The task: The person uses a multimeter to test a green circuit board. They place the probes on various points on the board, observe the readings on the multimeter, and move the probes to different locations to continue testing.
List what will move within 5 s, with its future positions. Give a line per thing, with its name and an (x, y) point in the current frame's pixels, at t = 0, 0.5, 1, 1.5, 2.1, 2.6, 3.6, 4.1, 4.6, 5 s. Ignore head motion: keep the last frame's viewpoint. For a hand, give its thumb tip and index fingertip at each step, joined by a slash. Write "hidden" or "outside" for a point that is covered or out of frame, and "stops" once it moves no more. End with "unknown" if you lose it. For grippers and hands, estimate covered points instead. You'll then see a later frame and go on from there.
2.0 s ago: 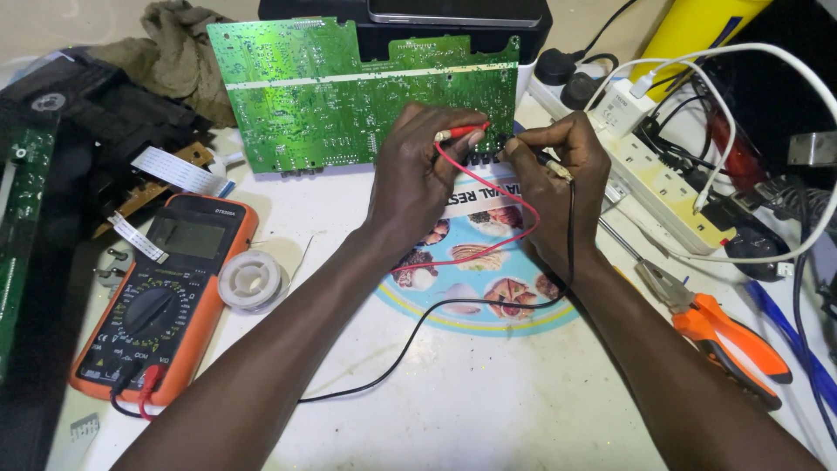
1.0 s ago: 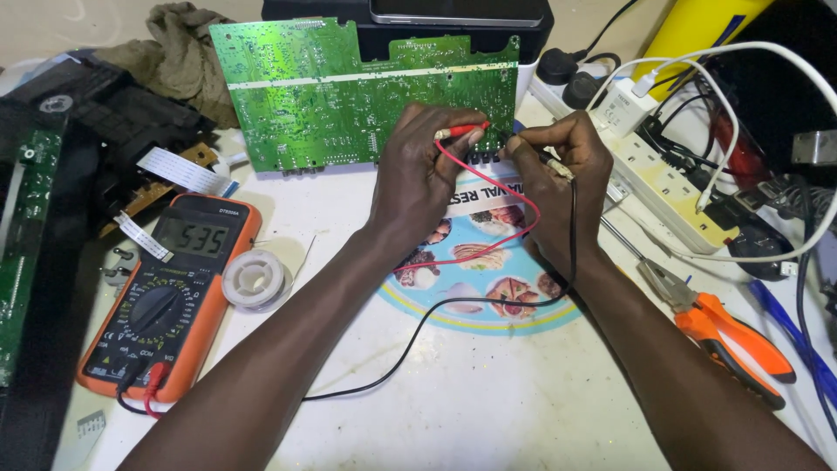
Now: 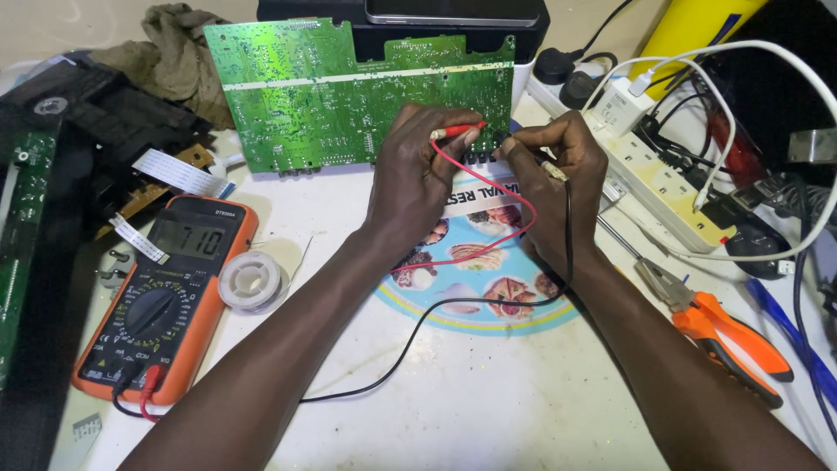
right hand: (512, 141)/(523, 144) (525, 140)/(536, 140) (529, 142)/(537, 142) (530, 141)/(538, 140) (532, 140)/(539, 141) (532, 142)/(540, 142) (532, 143)/(538, 144) (531, 144)/(538, 142) (523, 141)/(535, 141) (516, 142)/(528, 144)

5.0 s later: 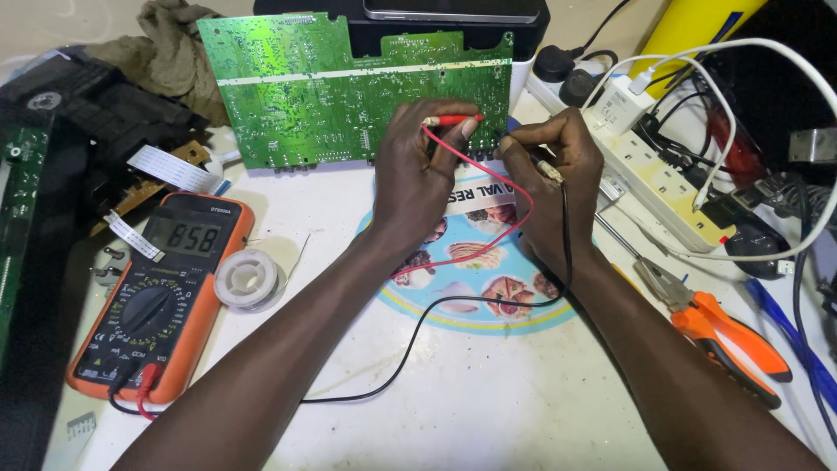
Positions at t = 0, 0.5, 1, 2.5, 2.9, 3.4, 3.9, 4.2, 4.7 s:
red multimeter probe: (452, 119) (454, 120) (454, 121) (451, 121) (435, 116) stops
left hand: (469, 120)/(478, 106) (470, 118)/(479, 106) (469, 118)/(477, 107) (467, 120)/(475, 109) (451, 112)/(462, 97) (455, 118)/(464, 109) stops
right hand: (516, 140)/(527, 142) (516, 137)/(528, 141) (515, 139)/(526, 140) (513, 140)/(524, 142) (497, 143)/(511, 143) stops

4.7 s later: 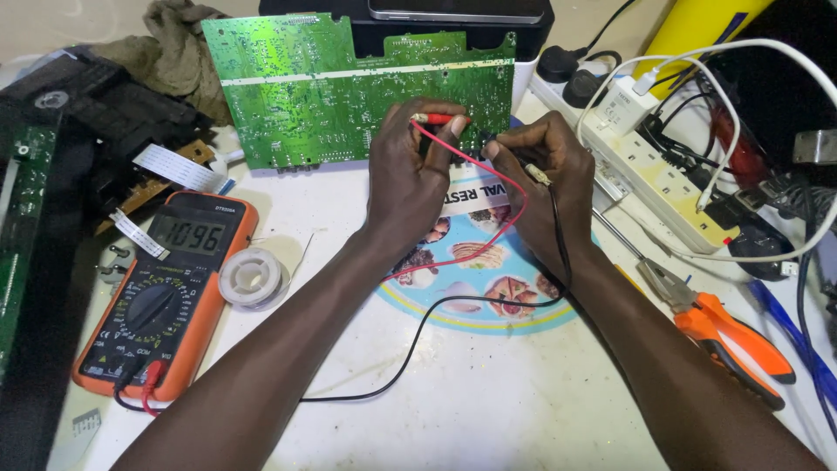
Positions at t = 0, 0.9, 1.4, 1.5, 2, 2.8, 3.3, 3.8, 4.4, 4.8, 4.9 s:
red multimeter probe: (439, 119) (417, 126) (418, 125) (418, 125) (420, 126) (397, 128) (397, 128) (387, 126) (409, 132) (426, 133) (426, 132)
black multimeter probe: (522, 160) (497, 173) (497, 173) (497, 174) (496, 178) (489, 175) stops
left hand: (458, 118)/(465, 113) (437, 126)/(442, 108) (436, 126)/(445, 113) (437, 127)/(446, 116) (437, 124)/(447, 116) (414, 126)/(418, 112) (417, 135)/(421, 116) (403, 124)/(411, 113) (428, 134)/(433, 114) (443, 138)/(450, 120) (445, 138)/(448, 120)
right hand: (500, 142)/(511, 144) (473, 156)/(479, 154) (474, 160)/(477, 155) (476, 159)/(479, 154) (478, 160)/(476, 155) (469, 163)/(472, 159) (462, 164)/(462, 154) (460, 166)/(460, 160) (476, 161)/(470, 153) stops

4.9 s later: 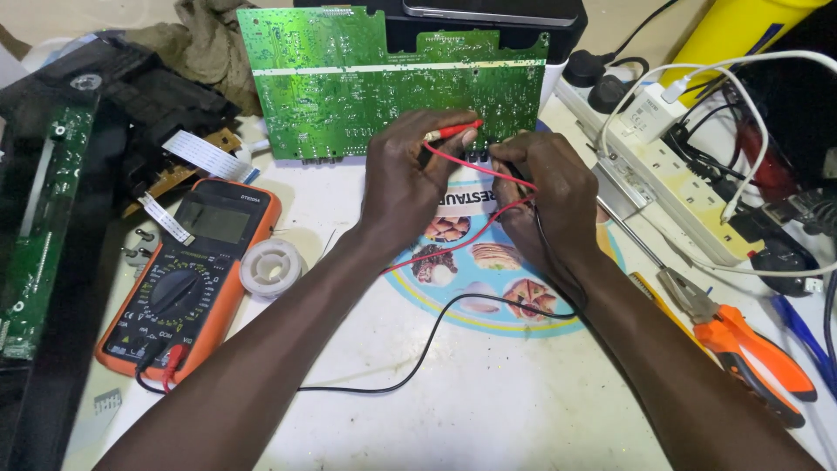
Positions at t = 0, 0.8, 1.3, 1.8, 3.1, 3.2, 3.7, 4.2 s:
red multimeter probe: (452, 130) (451, 128) (451, 127) (435, 120) (395, 117) (394, 117) (410, 126) (413, 128)
black multimeter probe: (514, 173) (514, 171) (516, 171) (517, 172) (547, 129) (547, 132) (531, 153) (507, 185)
left hand: (471, 136)/(476, 118) (469, 130)/(475, 118) (468, 127)/(477, 117) (453, 122)/(463, 111) (415, 112)/(422, 103) (411, 111)/(419, 103) (426, 121)/(435, 120) (428, 123)/(438, 128)
right hand: (500, 159)/(497, 153) (503, 159)/(498, 153) (501, 156)/(497, 152) (503, 160)/(494, 157) (506, 162)/(528, 100) (513, 156)/(532, 102) (505, 142)/(501, 125) (483, 168)/(479, 166)

